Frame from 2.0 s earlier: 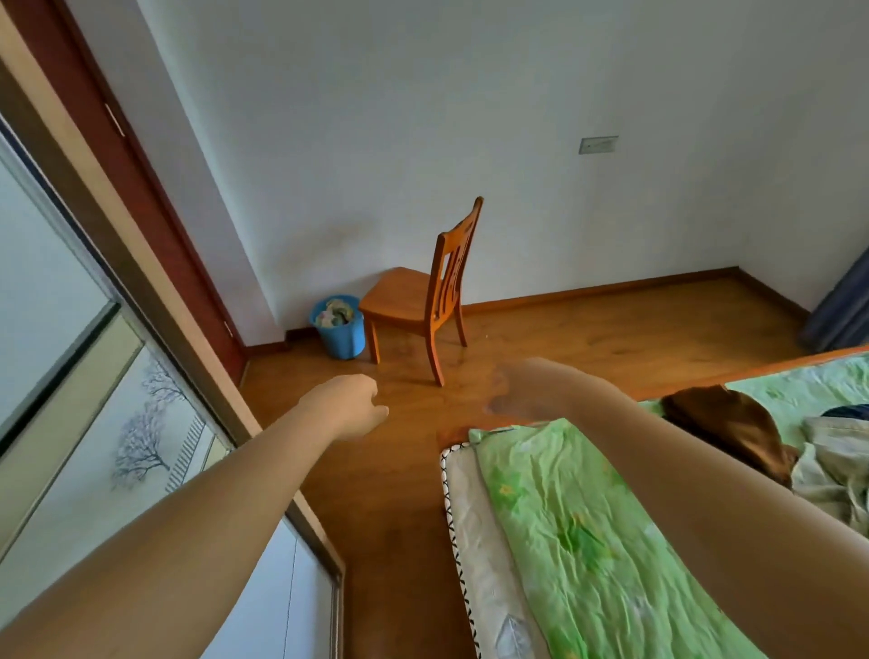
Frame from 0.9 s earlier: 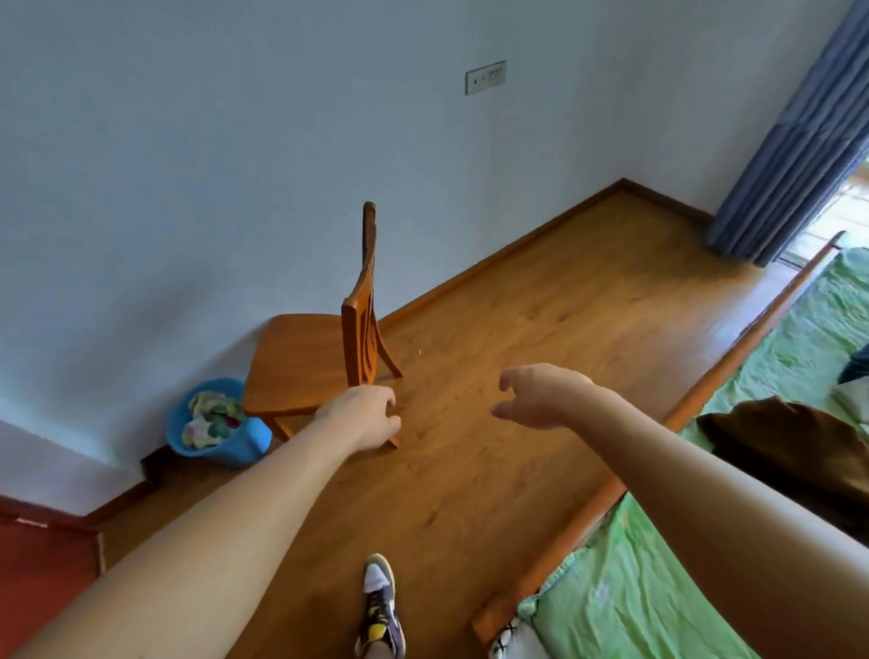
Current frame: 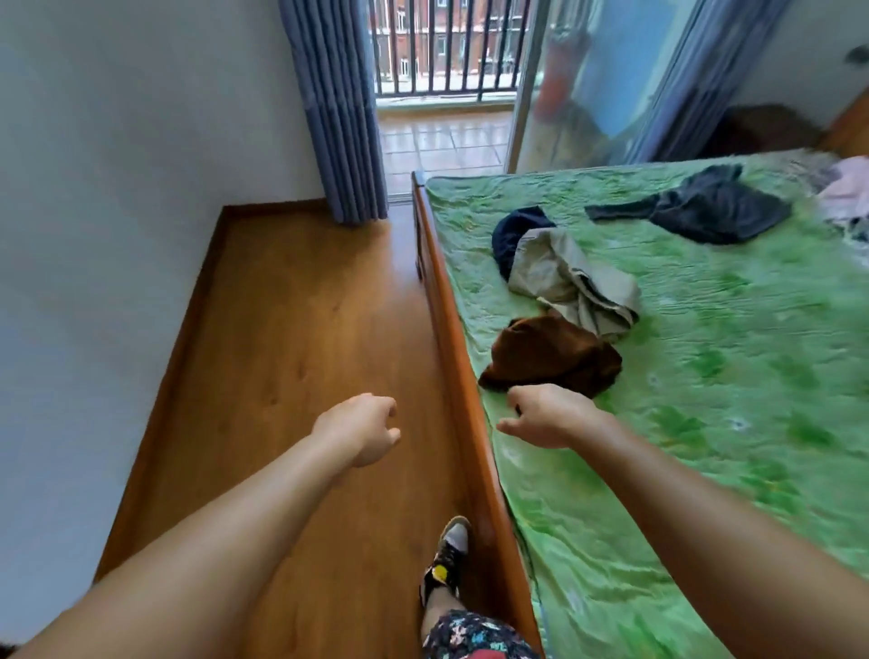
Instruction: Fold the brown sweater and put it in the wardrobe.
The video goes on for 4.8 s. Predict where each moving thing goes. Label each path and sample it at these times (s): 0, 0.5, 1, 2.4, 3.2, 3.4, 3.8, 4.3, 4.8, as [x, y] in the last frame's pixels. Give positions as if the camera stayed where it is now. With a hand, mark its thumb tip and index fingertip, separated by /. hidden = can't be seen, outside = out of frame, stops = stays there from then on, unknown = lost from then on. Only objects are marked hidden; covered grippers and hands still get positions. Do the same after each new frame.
brown sweater with gray trim: [550, 356] [550, 356] [550, 356] [751, 263] [773, 317] [788, 306] [783, 287] [746, 273] [710, 325]
left hand: [401, 423]/[396, 406] [507, 303]/[511, 300] [529, 297]/[537, 300] [818, 175]/[826, 166] outside outside [860, 159]/outside [820, 107]/[847, 116] [777, 242]/[815, 237]
right hand: [491, 421]/[510, 414] [573, 336]/[586, 340] [569, 327]/[578, 341] outside outside outside outside outside [803, 205]/[844, 218]

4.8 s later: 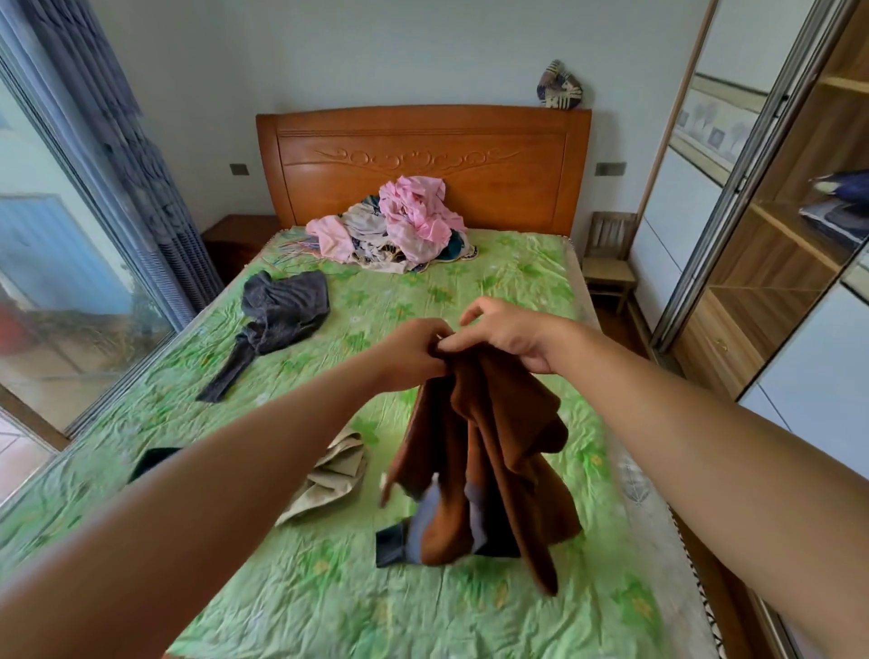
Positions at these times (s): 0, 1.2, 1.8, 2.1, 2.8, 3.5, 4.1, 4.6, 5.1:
brown sweater with gray trim: [478, 455] [371, 423] [329, 417] [338, 421] [414, 426] [506, 404] [452, 448] [459, 437] [464, 469]
left hand: [441, 371]/[453, 351] [340, 321]/[368, 318] [324, 334]/[339, 314] [349, 313]/[361, 311] [287, 284]/[303, 273] [265, 219]/[276, 226] [362, 353]/[362, 358] [394, 353]/[400, 354] [443, 471]/[436, 442]
right hand: [440, 352]/[454, 332] [412, 409]/[416, 389] [351, 316]/[347, 323] [373, 350]/[380, 343] [557, 324]/[559, 324] [803, 186]/[792, 196] [573, 349]/[585, 367] [525, 344]/[529, 349] [490, 474]/[501, 453]

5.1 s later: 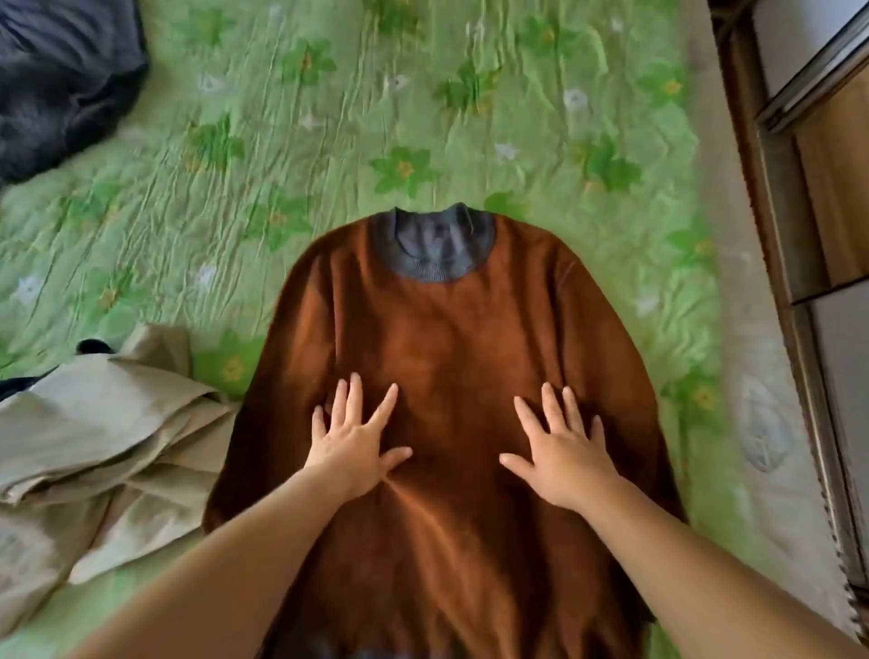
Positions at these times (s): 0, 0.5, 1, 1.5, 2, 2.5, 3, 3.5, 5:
brown sweater with gray trim: [448, 442] [447, 438] [442, 470] [445, 477] [450, 499] [443, 534] [434, 509] [447, 487] [453, 440]
left hand: [408, 447]/[391, 384] [399, 464]/[382, 415] [309, 611]/[273, 559] [297, 643]/[289, 650] outside/[245, 651] outside outside/[325, 624] [304, 620]/[314, 603] [311, 394]/[297, 379]
right hand: [501, 451]/[521, 395] [504, 469]/[532, 418] [624, 646]/[634, 630] [610, 652]/outside outside [482, 639]/[489, 629] [373, 604]/[373, 642] [400, 610]/[404, 583] [387, 295]/[399, 291]

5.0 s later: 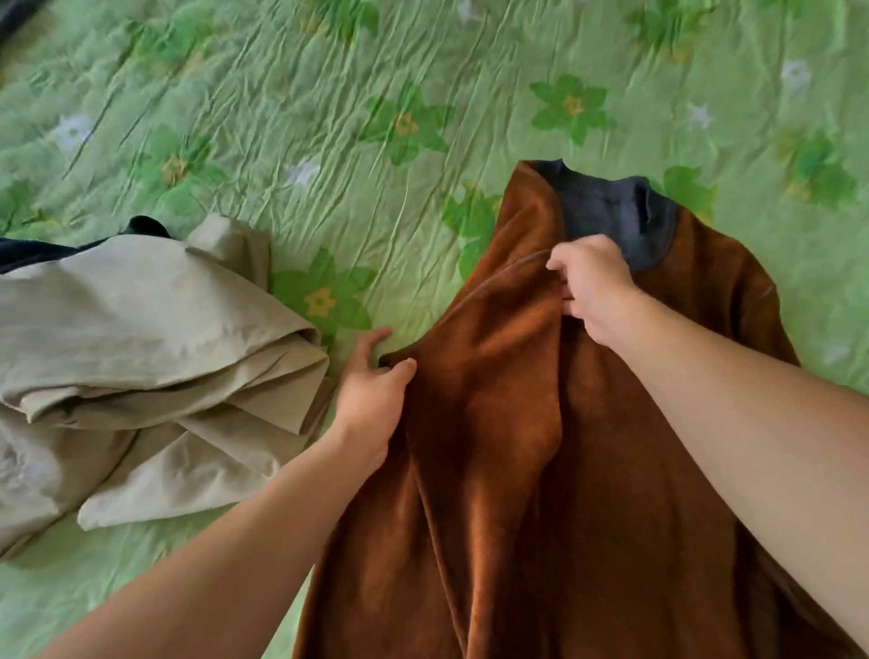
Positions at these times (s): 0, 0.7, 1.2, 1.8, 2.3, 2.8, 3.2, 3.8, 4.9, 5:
brown sweater with gray trim: [584, 462] [576, 467] [579, 497] [584, 534] [604, 522] [701, 582] [683, 572] [634, 571] [575, 509] [572, 515]
left hand: [411, 358]/[397, 334] [391, 406]/[353, 355] [445, 623]/[468, 603] outside outside/[609, 651] outside outside outside outside [613, 602]/[584, 573]
right hand: [541, 259]/[549, 258] [492, 295]/[514, 268] [511, 650]/[519, 636] outside outside outside outside outside outside [712, 638]/[699, 618]

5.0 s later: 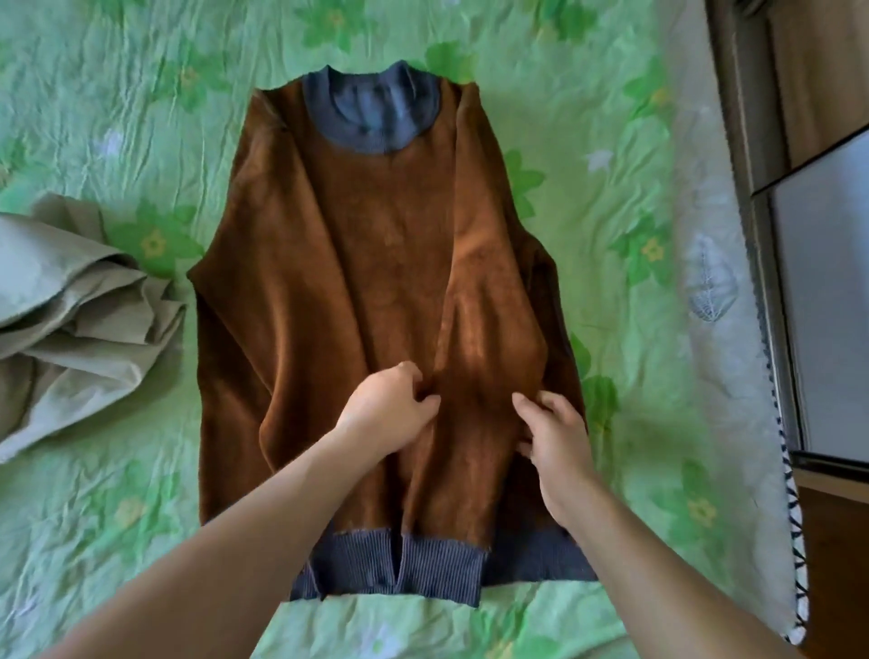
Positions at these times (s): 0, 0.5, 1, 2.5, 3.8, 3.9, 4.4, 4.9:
brown sweater with gray trim: [387, 340] [405, 318] [416, 305] [395, 340] [387, 345] [387, 348] [388, 345] [384, 261]
left hand: [436, 395]/[420, 386] [465, 144]/[437, 122] [490, 121]/[498, 104] [278, 408]/[254, 386] [336, 541]/[327, 504] [346, 577]/[334, 510] [308, 556]/[336, 529] [268, 272]/[289, 218]
right hand: [510, 393]/[514, 390] [525, 259]/[509, 265] [563, 235]/[543, 237] [431, 433]/[421, 389] [463, 563]/[453, 516] [458, 585]/[456, 518] [484, 545]/[465, 539] [478, 279]/[469, 252]

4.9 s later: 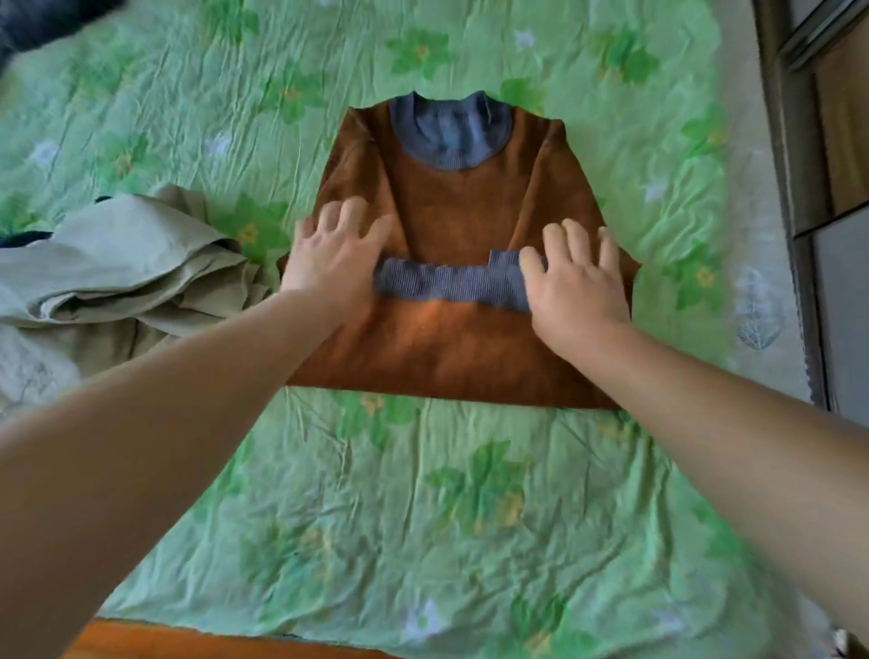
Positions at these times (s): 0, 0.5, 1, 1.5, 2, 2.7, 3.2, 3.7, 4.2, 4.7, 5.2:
brown sweater with gray trim: [455, 265] [457, 261] [458, 355] [459, 356] [458, 359] [458, 296] [459, 296] [457, 295] [453, 380] [453, 376] [443, 405]
left hand: [363, 263]/[386, 218] [390, 383]/[401, 357] [424, 498]/[409, 462] [419, 409]/[419, 361] [409, 386]/[411, 373] [390, 174]/[389, 168] [411, 317]/[398, 274] [344, 407]/[365, 361] [356, 503]/[358, 449] [385, 458]/[368, 403] [302, 440]/[278, 423]
right hand: [549, 286]/[543, 261] [539, 386]/[519, 369] [500, 503]/[517, 481] [515, 404]/[528, 395] [511, 399]/[513, 351] [533, 187]/[539, 165] [475, 334]/[485, 288] [575, 400]/[539, 361] [517, 518]/[531, 468] [463, 479]/[480, 415] [352, 344]/[292, 314]

